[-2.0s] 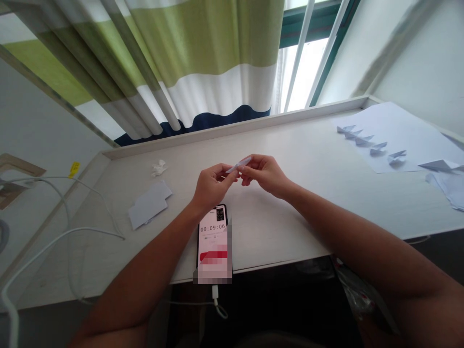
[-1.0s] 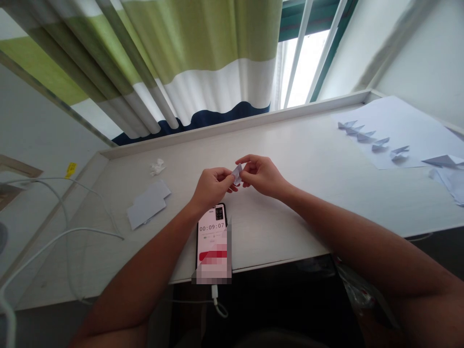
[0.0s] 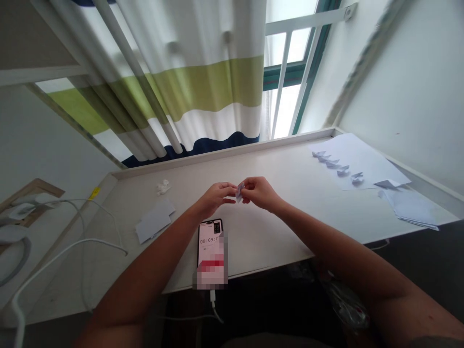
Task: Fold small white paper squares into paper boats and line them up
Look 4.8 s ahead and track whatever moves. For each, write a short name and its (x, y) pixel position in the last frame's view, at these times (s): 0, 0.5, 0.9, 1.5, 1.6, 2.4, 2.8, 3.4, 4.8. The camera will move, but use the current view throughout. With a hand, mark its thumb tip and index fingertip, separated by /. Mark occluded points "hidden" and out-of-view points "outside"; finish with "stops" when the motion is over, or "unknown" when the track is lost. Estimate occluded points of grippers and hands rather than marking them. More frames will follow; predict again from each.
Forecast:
white paper boat: (240, 191) (288, 192) (329, 186) (329, 179) (328, 177) (320, 176) (325, 175) (338, 178) (368, 185)
left hand: (241, 191)/(241, 193) (296, 181)/(297, 193) (339, 186)/(321, 186) (330, 180)/(319, 181) (330, 178)/(318, 179) (330, 170)/(324, 181) (336, 172)/(326, 177) (345, 177)/(332, 176) (357, 187)/(359, 193)
right hand: (239, 195)/(238, 193) (286, 191)/(291, 191) (328, 186)/(331, 188) (332, 175)/(335, 183) (337, 177)/(333, 182) (321, 193)/(312, 180) (340, 179)/(338, 179) (350, 174)/(343, 176) (369, 183)/(376, 178)

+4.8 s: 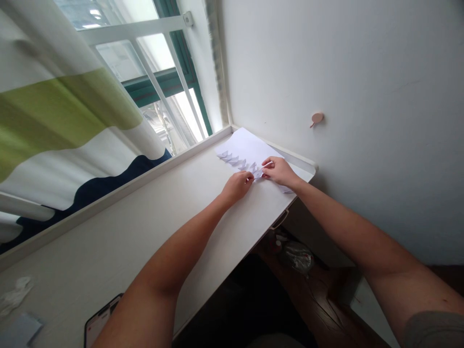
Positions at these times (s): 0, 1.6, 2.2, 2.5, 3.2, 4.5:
white paper boat: (258, 175) hidden hidden hidden hidden (246, 185)
small white paper square: (20, 332) (20, 332) outside outside outside (131, 240)
left hand: (251, 180)/(254, 184) outside outside outside outside (104, 253)/(113, 244)

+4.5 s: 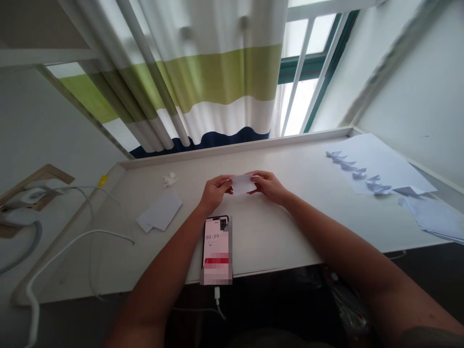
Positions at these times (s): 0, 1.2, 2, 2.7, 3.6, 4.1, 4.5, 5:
small white paper square: (242, 184) (244, 189) (244, 192) (243, 191) (239, 183) (241, 188) (242, 193) (242, 195)
left hand: (235, 181)/(235, 179) (240, 191)/(238, 192) (244, 191)/(239, 192) (243, 191)/(239, 192) (240, 188)/(237, 189) (242, 190)/(239, 185) (241, 192)/(240, 189) (244, 193)/(241, 191)
right hand: (247, 178)/(246, 176) (245, 185)/(244, 187) (246, 185)/(248, 189) (248, 181)/(246, 184) (241, 192)/(247, 197) (245, 190)/(243, 185) (245, 190)/(244, 187) (241, 193)/(242, 192)

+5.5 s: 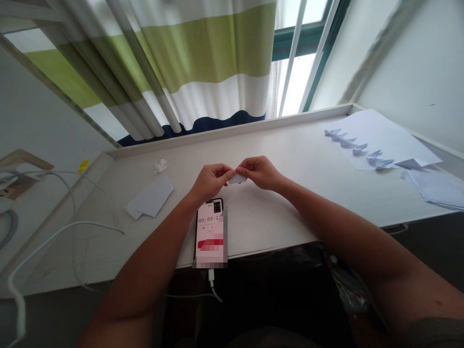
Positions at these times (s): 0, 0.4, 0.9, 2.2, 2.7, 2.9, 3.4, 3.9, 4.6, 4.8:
small white paper square: (236, 177) (235, 172) (228, 172) (239, 177) (236, 175) (236, 175) (237, 175) (239, 172) stops

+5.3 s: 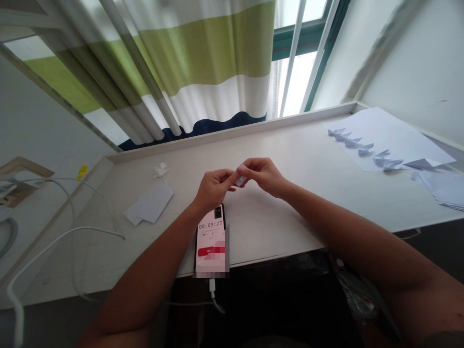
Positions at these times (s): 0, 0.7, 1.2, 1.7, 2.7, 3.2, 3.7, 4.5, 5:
small white paper square: (241, 178) (245, 182) (238, 172) (238, 176) (236, 164) (238, 166) stops
left hand: (244, 174)/(244, 179) (248, 180)/(247, 183) (238, 170)/(238, 178) (241, 170)/(237, 174) (237, 169)/(233, 164) (240, 173)/(234, 173) (242, 178)/(235, 174) (243, 179)/(234, 177) (244, 183)/(235, 178)
right hand: (236, 169)/(238, 175) (235, 171)/(246, 180) (232, 175)/(236, 176) (232, 180)/(231, 166) (235, 171)/(236, 173) (234, 171)/(238, 173) (234, 171)/(240, 171) (233, 176)/(239, 172) (233, 179)/(243, 169)

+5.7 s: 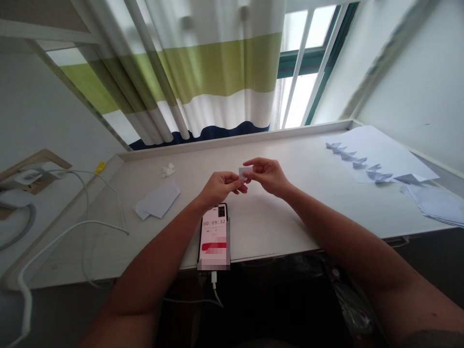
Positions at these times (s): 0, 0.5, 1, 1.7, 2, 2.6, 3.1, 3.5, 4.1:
left hand: (249, 180)/(246, 185) (245, 179)/(242, 183) (248, 182)/(244, 185) (248, 182)/(242, 187) (245, 179)/(240, 181) (241, 178)/(239, 181) (239, 175)/(237, 179) stops
right hand: (243, 173)/(243, 167) (241, 175)/(242, 178) (242, 170)/(248, 181) (240, 178)/(245, 183) (240, 176)/(241, 180) stops

